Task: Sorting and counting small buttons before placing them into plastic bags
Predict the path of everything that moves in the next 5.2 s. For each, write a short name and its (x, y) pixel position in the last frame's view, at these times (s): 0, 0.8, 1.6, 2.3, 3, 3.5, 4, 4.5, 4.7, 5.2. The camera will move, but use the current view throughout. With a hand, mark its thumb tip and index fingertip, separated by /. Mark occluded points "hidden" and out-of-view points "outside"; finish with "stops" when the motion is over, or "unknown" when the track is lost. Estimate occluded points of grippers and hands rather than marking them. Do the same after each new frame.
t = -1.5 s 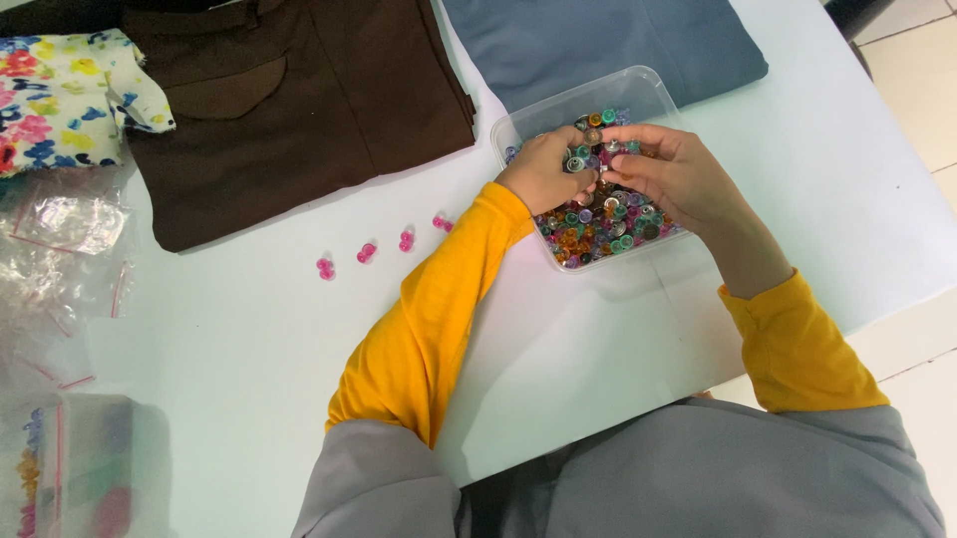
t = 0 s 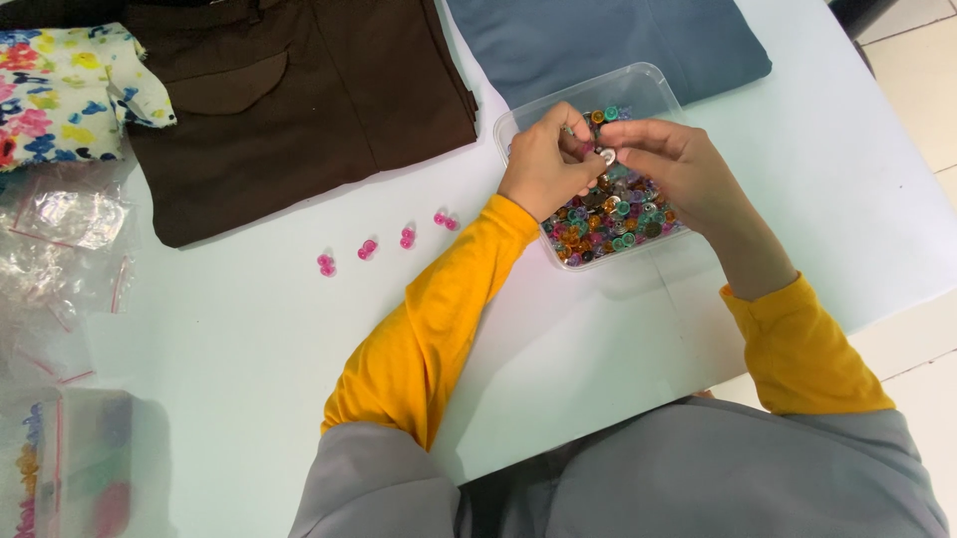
pink button: (583, 148) (587, 140) (577, 158) (465, 209) (268, 285) (271, 283) (274, 288) stops
pink button: hidden hidden hidden (502, 194) (279, 266) (279, 275) (282, 279) stops
left hand: (593, 161)/(588, 144) (579, 139)/(584, 132) (574, 164)/(581, 152) (470, 215)/(460, 201) (269, 293)/(245, 285) (265, 296)/(252, 292) (162, 320)/(139, 305) (169, 308)/(152, 294) (171, 318)/(146, 299) (163, 325)/(134, 310)
right hand: (620, 154)/(606, 131) (556, 236)/(564, 234) (562, 248)/(585, 247) (500, 212)/(481, 192) (269, 276)/(259, 271) (266, 288)/(252, 278) (178, 320)/(176, 303) (89, 343)/(79, 325) (116, 335)/(96, 310) (141, 328)/(142, 324)

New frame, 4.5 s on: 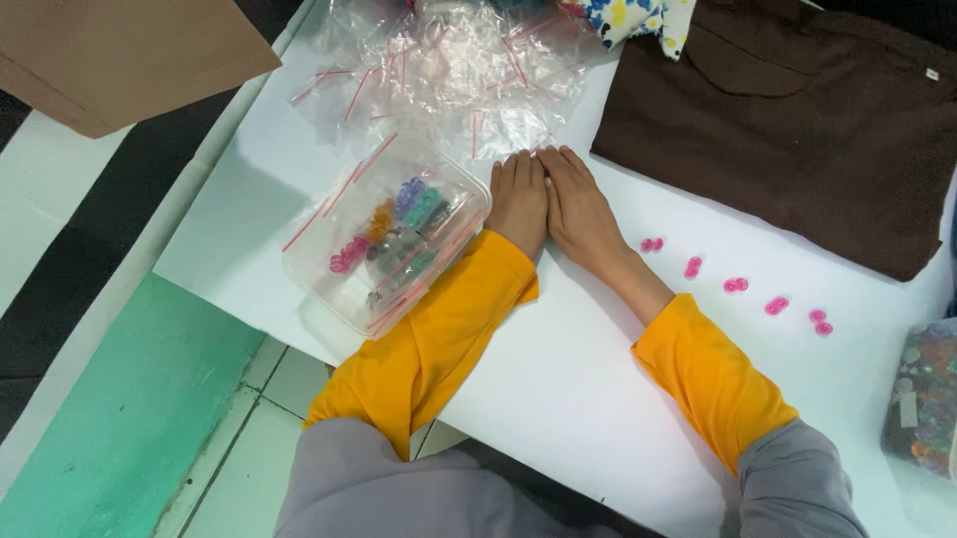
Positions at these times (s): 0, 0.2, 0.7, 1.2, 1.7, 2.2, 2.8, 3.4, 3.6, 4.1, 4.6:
small clear zip bag: hidden hidden hidden (612, 191) (628, 230) (765, 215) (731, 263) (718, 300) (717, 295) (718, 298) (700, 283)
left hand: (546, 180)/(538, 157) (546, 190)/(550, 163) (539, 191)/(541, 165) (594, 198)/(600, 171) (637, 227)/(638, 221) (732, 253)/(726, 249) (718, 262)/(682, 214) (724, 326)/(750, 269) (721, 321)/(742, 257) (728, 327)/(751, 251) (719, 308)/(732, 241)
right hand: (547, 176)/(536, 153) (551, 183)/(550, 152) (555, 188)/(554, 185) (614, 179)/(606, 183) (661, 212)/(657, 209) (766, 281)/(802, 210) (775, 273)/(765, 284) (753, 295)/(746, 305) (765, 289)/(744, 294) (755, 297)/(749, 304) (771, 292)/(766, 284)

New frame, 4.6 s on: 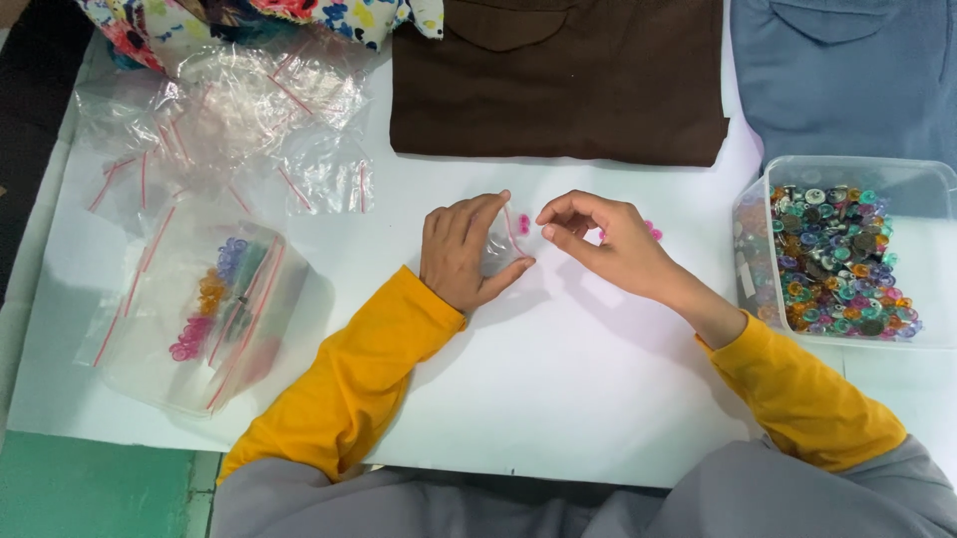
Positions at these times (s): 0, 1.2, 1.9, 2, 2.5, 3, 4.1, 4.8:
small clear zip bag: (501, 244) (513, 252) (517, 255) (518, 254) (518, 251) (515, 261) (526, 280) (425, 206)
left hand: (530, 259)/(507, 196) (539, 276)/(526, 209) (537, 276)/(529, 212) (537, 275)/(529, 211) (538, 274)/(527, 211) (539, 277)/(527, 226) (545, 305)/(544, 253) (445, 200)/(406, 164)
right hand: (545, 231)/(540, 226) (540, 236)/(531, 239) (543, 247)/(532, 244) (543, 249)/(529, 250) (534, 251)/(538, 258) (536, 259)/(534, 256) (521, 286)/(517, 242) (487, 238)/(467, 224)

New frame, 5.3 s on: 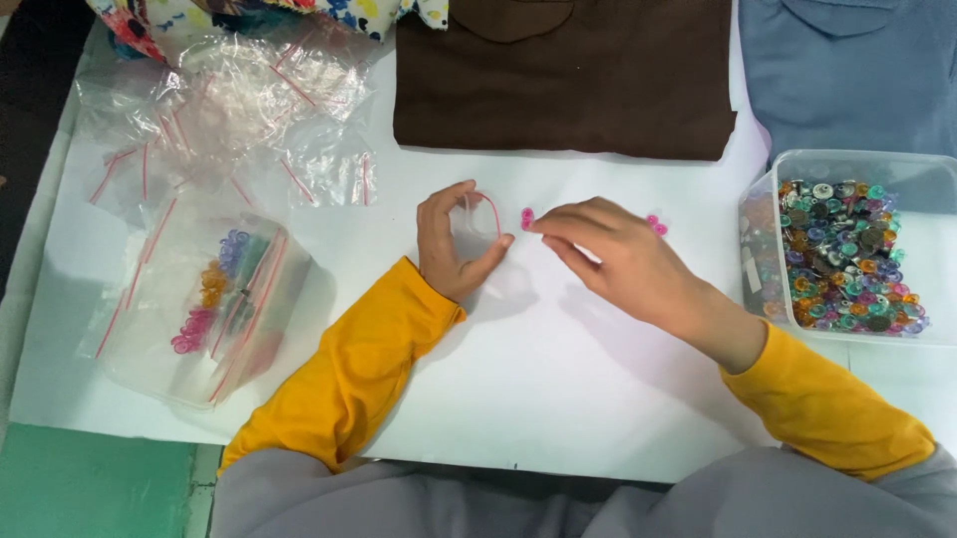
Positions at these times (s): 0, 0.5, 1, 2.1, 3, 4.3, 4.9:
small clear zip bag: (476, 227) (496, 252) (458, 216) (492, 255) (490, 211) (569, 208) (579, 220)
pair of pink buttons: (528, 218) (528, 218) (528, 218) (506, 247) hidden hidden hidden
pair of pink buttons: (656, 224) (656, 224) (656, 224) (656, 224) (656, 224) (656, 224) (639, 210)
left hand: (512, 236)/(469, 183) (534, 267)/(501, 210) (480, 213)/(449, 176) (533, 269)/(499, 217) (525, 212)/(485, 169) (599, 213)/(571, 168) (612, 233)/(584, 181)
right hand: (548, 237)/(532, 234) (519, 251)/(506, 234) (538, 218)/(528, 206) (537, 251)/(511, 251) (570, 246)/(561, 242) (625, 253)/(606, 242) (640, 217)/(636, 210)

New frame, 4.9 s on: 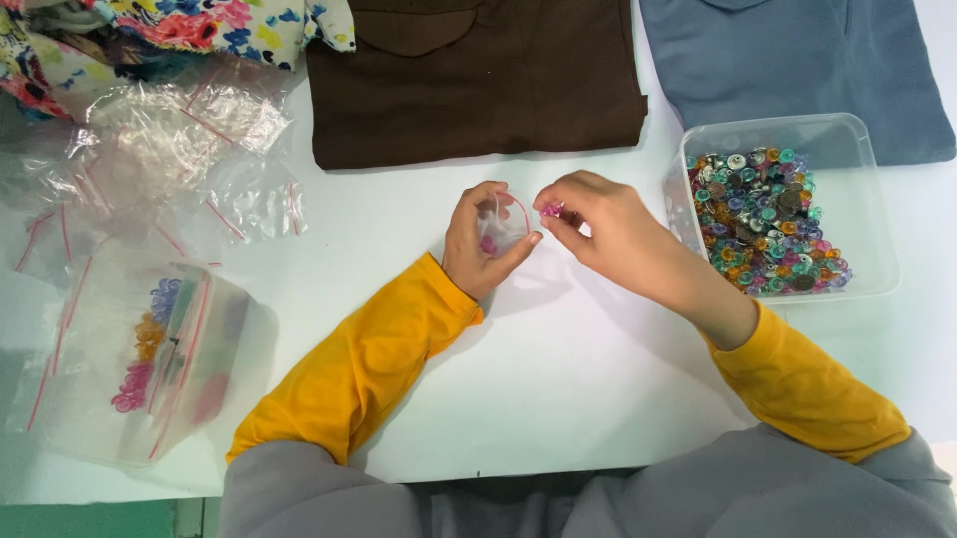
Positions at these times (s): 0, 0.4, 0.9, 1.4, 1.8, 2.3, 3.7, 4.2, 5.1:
small clear zip bag: (502, 226) (511, 242) (506, 230) (508, 229) (504, 232) (522, 209) (550, 180) (527, 183) (528, 194)
pair of pink buttons: (550, 211) (528, 221) hidden hidden hidden hidden hidden hidden hidden
left hand: (537, 234)/(501, 187) (551, 256)/(521, 208) (541, 241)/(507, 196) (543, 241)/(509, 194) (542, 241)/(509, 195) (530, 232)/(497, 163) (526, 221)/(533, 219) (546, 245)/(535, 237) (548, 249)/(537, 244)
right hand: (551, 217)/(545, 211) (536, 234)/(527, 215) (568, 193)/(559, 179) (556, 224)/(551, 224) (524, 224)/(519, 204) (551, 199)/(543, 197) (553, 218)/(545, 207) (540, 224)/(539, 219) (532, 224)/(533, 223)

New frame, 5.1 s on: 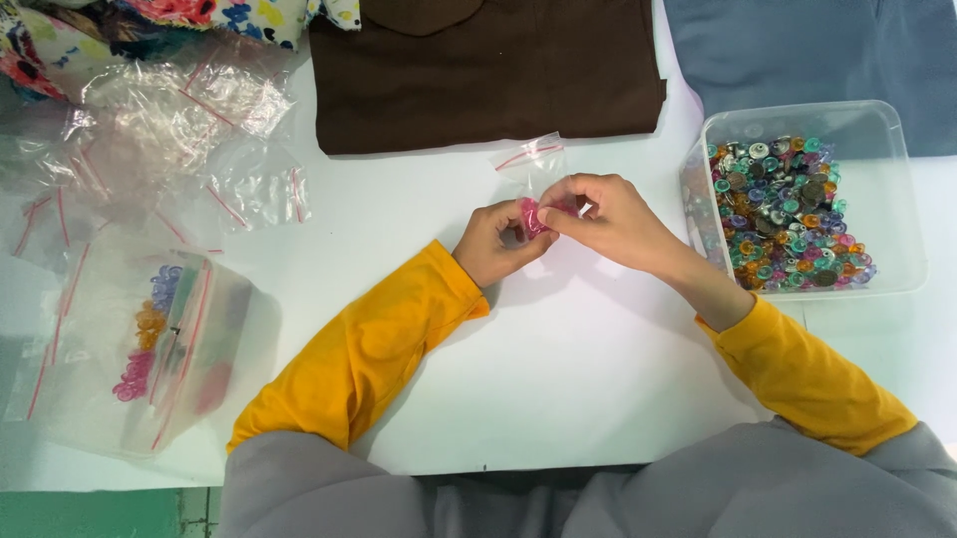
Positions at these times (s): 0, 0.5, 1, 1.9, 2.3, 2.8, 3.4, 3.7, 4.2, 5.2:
small clear zip bag: (534, 182) (532, 189) (553, 171) (563, 182) (552, 163) (534, 171) (554, 178) (557, 181) (546, 171) (565, 182)
left hand: (553, 240)/(542, 234) (554, 243)/(539, 235) (550, 229)/(546, 230) (544, 222)/(546, 218) (540, 211)/(543, 211) (551, 222)/(550, 203) (553, 226)/(551, 208) (552, 224)/(550, 205) (550, 218)/(547, 200) (537, 202)/(541, 181)
right hand: (538, 213)/(539, 213) (535, 233)/(535, 218) (550, 208)/(546, 208) (559, 218)/(550, 206) (562, 206)/(556, 192) (561, 215)/(547, 193) (563, 225)/(548, 210) (571, 216)/(557, 208) (566, 204)/(554, 187) (563, 197)/(556, 193)

